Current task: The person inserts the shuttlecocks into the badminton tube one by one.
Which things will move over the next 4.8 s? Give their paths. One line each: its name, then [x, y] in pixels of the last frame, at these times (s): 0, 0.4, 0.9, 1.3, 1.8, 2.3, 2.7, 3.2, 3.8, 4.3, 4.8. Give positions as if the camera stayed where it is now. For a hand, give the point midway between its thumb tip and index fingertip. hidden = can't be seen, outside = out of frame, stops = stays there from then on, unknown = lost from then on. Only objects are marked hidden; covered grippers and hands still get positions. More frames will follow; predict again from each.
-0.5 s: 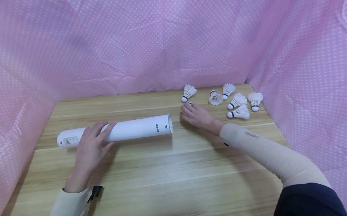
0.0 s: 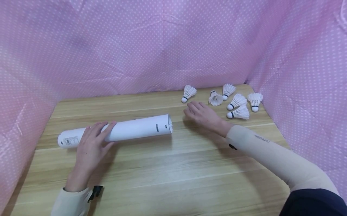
white badminton tube: [116, 131] [117, 131] [118, 131] [117, 131] [117, 131] [118, 131] [122, 130] [121, 130] [122, 130] stops
white feather shuttlecock: [193, 109] [195, 112] [201, 113] [197, 115] [192, 119] [185, 122] [180, 122] stops
left hand: [111, 135] [113, 134] [113, 134] [112, 133] [113, 133] [115, 133] [118, 133] stops
right hand: [190, 111] [193, 112] [198, 113] [199, 115] [199, 116] [191, 120] [184, 121] [181, 123] [182, 123] [179, 124] [177, 124]

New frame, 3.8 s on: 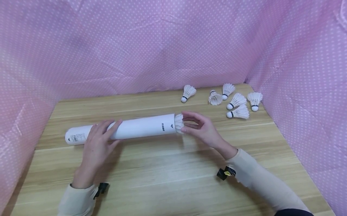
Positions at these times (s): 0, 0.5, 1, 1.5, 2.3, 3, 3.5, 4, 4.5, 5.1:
right hand: [181, 122] [179, 123] [177, 124] [177, 124] [176, 122] [188, 120] [224, 112] [249, 106] [247, 109] [244, 112]

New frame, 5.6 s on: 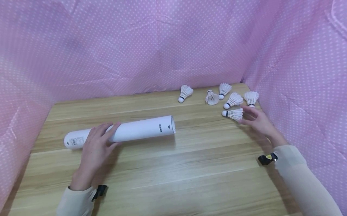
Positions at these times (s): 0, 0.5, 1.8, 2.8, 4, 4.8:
white feather shuttlecock: [233, 114] [233, 114] [213, 118] [192, 124] [182, 126] [181, 125]
right hand: [241, 114] [240, 113] [222, 117] [200, 122] [186, 123] [186, 122]

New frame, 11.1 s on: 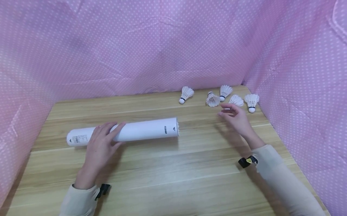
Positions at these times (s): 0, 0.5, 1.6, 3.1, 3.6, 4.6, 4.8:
right hand: [220, 110] [217, 106] [210, 98] [213, 98] stops

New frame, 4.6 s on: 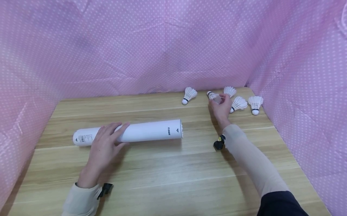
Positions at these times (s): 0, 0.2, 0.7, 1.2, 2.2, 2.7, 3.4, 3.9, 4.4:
white feather shuttlecock: [214, 97] [214, 97] [214, 98] [212, 99] [203, 107] [197, 115] [186, 126] [185, 126] [183, 127]
right hand: [215, 97] [215, 97] [214, 98] [214, 98] [208, 107] [204, 115] [191, 124] [187, 125] [187, 124]

